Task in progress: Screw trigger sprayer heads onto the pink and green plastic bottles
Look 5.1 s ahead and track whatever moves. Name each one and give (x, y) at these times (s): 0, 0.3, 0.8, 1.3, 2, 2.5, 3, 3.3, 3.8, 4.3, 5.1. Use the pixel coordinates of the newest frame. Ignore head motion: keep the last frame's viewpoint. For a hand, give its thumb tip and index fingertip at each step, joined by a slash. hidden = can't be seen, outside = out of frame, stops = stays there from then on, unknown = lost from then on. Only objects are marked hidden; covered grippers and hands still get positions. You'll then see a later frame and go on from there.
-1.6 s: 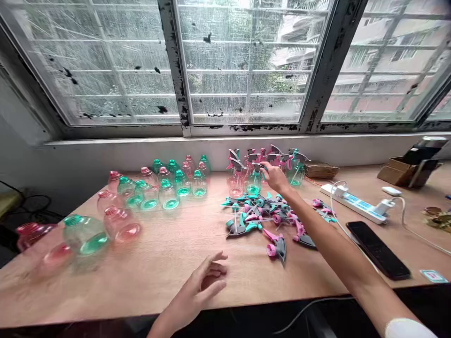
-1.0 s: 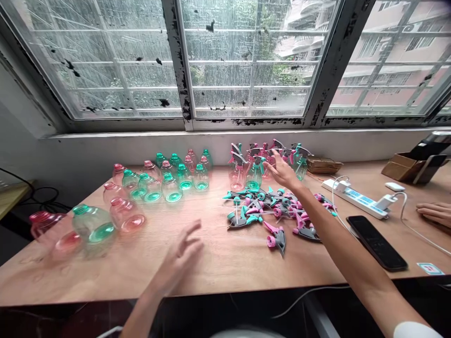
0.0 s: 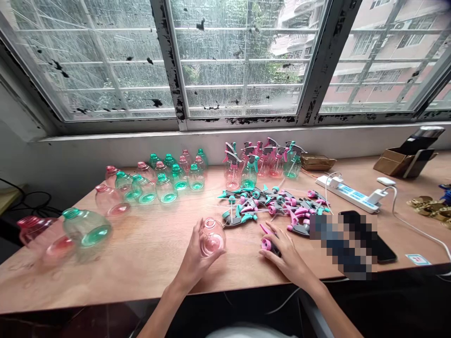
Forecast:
translucent pink plastic bottle: (211, 238) (214, 237) (219, 239) (233, 248) (233, 246) (234, 246) (234, 250) stops
pink and grey trigger sprayer head: (270, 244) (274, 239) (269, 247) (268, 253) (268, 252) (268, 252) (268, 253) (267, 254) stops
left hand: (221, 244)/(204, 218) (216, 242)/(214, 224) (217, 246)/(231, 233) (230, 259)/(223, 228) (227, 259)/(216, 224) (228, 265)/(214, 224) (228, 268)/(216, 227) (229, 273)/(213, 227) (229, 270)/(213, 225) stops
right hand: (261, 248)/(261, 243) (267, 242)/(267, 238) (258, 250)/(259, 240) (253, 252)/(254, 243) (254, 250)/(256, 246) (254, 250)/(257, 247) (254, 250)/(257, 247) (253, 255)/(255, 248) stops

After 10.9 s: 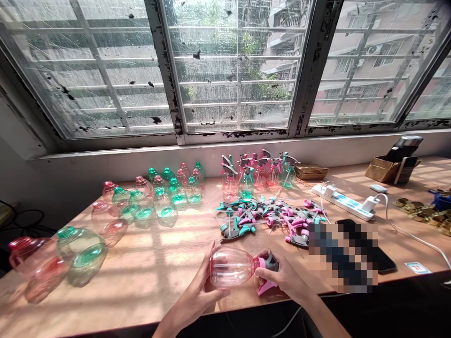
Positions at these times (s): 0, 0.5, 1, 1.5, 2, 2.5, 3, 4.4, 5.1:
left hand: (227, 288)/(214, 241) (227, 287)/(214, 242) (227, 286)/(215, 242) (227, 288)/(213, 242) (227, 291)/(213, 242) (225, 285)/(212, 241) (220, 280)/(212, 242) (224, 283)/(214, 241) (227, 287)/(213, 241)

